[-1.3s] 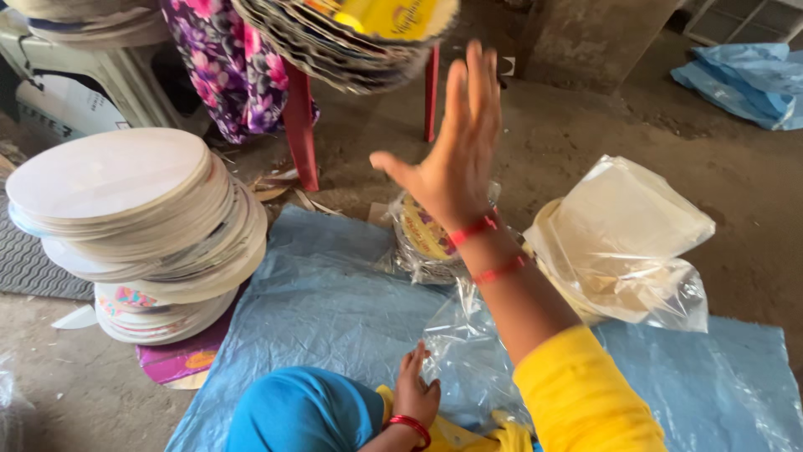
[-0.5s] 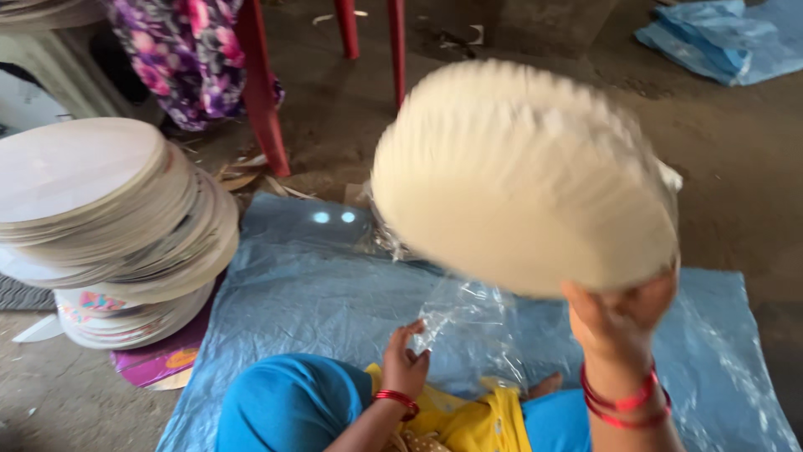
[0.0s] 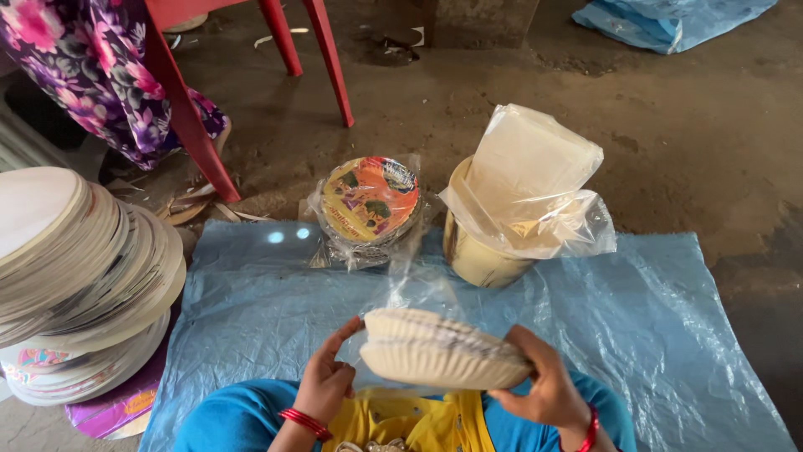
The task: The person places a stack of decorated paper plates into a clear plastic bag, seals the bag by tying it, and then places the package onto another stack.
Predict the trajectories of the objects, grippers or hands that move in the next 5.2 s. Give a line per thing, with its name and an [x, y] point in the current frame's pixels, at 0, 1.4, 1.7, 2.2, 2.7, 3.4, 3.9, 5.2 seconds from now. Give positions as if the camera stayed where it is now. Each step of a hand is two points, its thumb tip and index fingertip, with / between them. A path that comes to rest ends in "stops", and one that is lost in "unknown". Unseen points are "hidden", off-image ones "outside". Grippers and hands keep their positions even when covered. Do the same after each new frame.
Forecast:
stack of yellow floral paper plates: [442, 350] [418, 347] [409, 348] [426, 347] [401, 355] [397, 354] [385, 357] [363, 381]
clear plastic bag: [412, 299] [413, 336] [406, 344] [426, 343] [406, 352] [398, 353] [386, 356] [368, 383]
left hand: [350, 374]/[357, 321] [336, 380]/[334, 363] [305, 352]/[296, 347] [320, 342]/[316, 341] [423, 329]/[424, 328] [393, 380]/[392, 372] [383, 372]/[375, 375] [367, 410]/[362, 413]
right hand: [495, 395]/[503, 336] [478, 354]/[475, 355] [503, 341]/[501, 341] [534, 332]/[533, 324] [447, 322]/[440, 321] [402, 360]/[393, 347] [396, 367]/[397, 349] [391, 386]/[394, 391]

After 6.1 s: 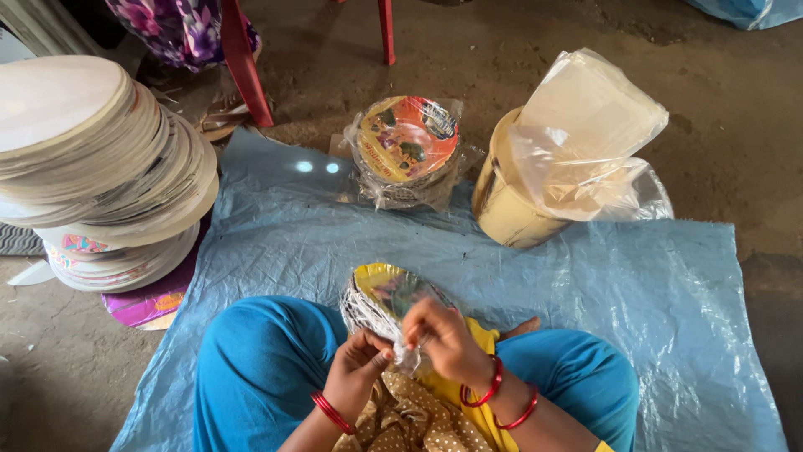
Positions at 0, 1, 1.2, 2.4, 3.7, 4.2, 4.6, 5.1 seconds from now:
left hand: [389, 351]/[386, 352] [367, 343]/[366, 342] [381, 342]/[377, 343] [383, 352]/[384, 335] [392, 349]/[399, 348] [392, 358]/[396, 360] stops
right hand: [402, 339]/[405, 339] [402, 324]/[403, 321] [395, 333]/[394, 330] [390, 342]/[395, 339] [389, 312]/[388, 305] [387, 342]/[370, 310] [382, 341]/[368, 310] [387, 358]/[373, 311]

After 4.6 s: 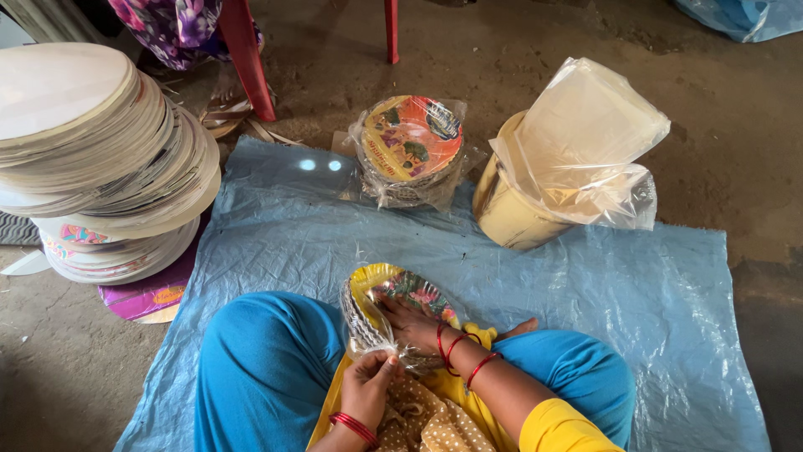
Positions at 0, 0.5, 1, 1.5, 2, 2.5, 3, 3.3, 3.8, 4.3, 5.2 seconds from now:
stack of yellow floral paper plates: [400, 315] [401, 317] [395, 297] [441, 279] [458, 298] [448, 297] [445, 297] [442, 298] [432, 282] [407, 235] [408, 128]
clear plastic bag: [399, 319] [400, 320] [395, 299] [441, 279] [459, 295] [449, 295] [445, 294] [443, 295] [433, 276] [402, 235] [408, 129]
left hand: [394, 358]/[398, 361] [392, 357]/[399, 361] [387, 304]/[394, 305] [443, 269]/[450, 261] [429, 296]/[424, 305] [425, 299]/[429, 303] [417, 295]/[421, 299] [401, 291]/[404, 289] [349, 255]/[353, 247] [335, 246]/[329, 233] [367, 262]/[370, 260]
right hand: [383, 340]/[369, 308] [388, 356]/[374, 310] [415, 289]/[406, 272] [458, 273]/[452, 262] [442, 293]/[443, 289] [445, 283]/[446, 277] [424, 288]/[432, 289] [445, 264]/[449, 260] [464, 242]/[469, 230] [463, 227]/[465, 205] [536, 223]/[545, 210]

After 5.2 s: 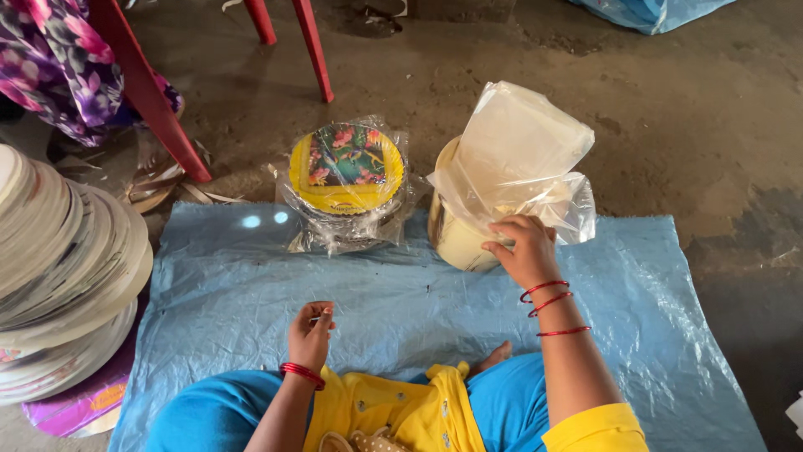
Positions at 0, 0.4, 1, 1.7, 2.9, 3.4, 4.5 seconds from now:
clear plastic bag: [508, 205] [522, 196] [503, 193] [642, 188] [420, 334] [423, 330] [418, 321]
left hand: [327, 311]/[331, 309] [330, 315]/[334, 312] [416, 311]/[421, 293] [518, 224]/[476, 239] [368, 370]/[372, 372] [369, 369]/[377, 330] [366, 339]/[358, 354]
right hand: [487, 247]/[493, 232] [502, 228]/[520, 231] [512, 218]/[520, 216] [727, 226]/[732, 231] [438, 277]/[438, 283] [441, 272]/[442, 277] [438, 270]/[442, 274]

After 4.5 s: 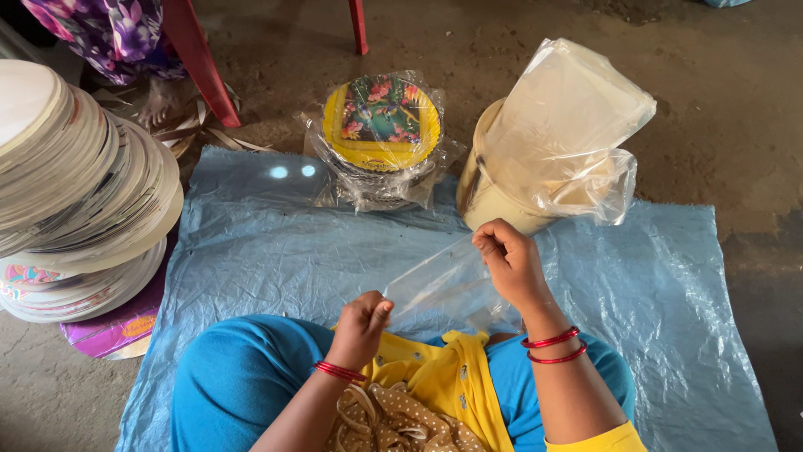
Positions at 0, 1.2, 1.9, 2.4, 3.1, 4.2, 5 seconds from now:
clear plastic bag: [449, 289] [444, 281] [446, 281] [445, 281] [439, 292] [450, 290] [410, 269]
right hand: [475, 239]/[478, 243] [483, 232]/[485, 236] [483, 232]/[483, 230] [485, 230]/[485, 227] [467, 244]/[464, 241] [481, 237]/[480, 232] [386, 317]/[391, 307]

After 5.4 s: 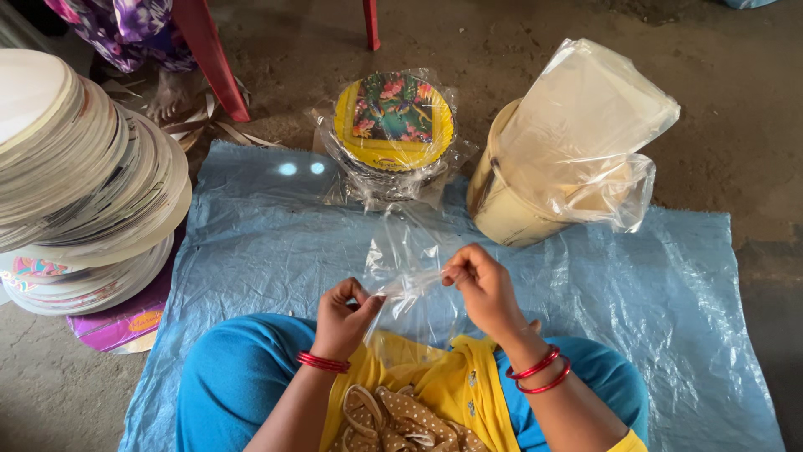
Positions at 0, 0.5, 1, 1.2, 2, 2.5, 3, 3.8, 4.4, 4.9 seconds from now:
clear plastic bag: [412, 279] [433, 288] [421, 288] [419, 292] [417, 269] [451, 293] [521, 329] [507, 327] [586, 318] [511, 325]
left hand: [381, 297]/[365, 310] [360, 286]/[347, 299] [398, 317]/[409, 300] [396, 306]/[394, 287] [346, 291]/[331, 247] [434, 363]/[445, 321] [473, 415]/[491, 388] [381, 295]/[376, 292] [431, 338]/[432, 335] [368, 294]/[362, 263]
right hand: [449, 266]/[452, 271] [510, 238]/[516, 242] [462, 262]/[464, 262] [430, 303]/[447, 280] [501, 269]/[508, 260] [421, 304]/[398, 279] [490, 226]/[517, 187] [501, 254]/[411, 251] [656, 250]/[578, 180] [498, 271]/[405, 259]

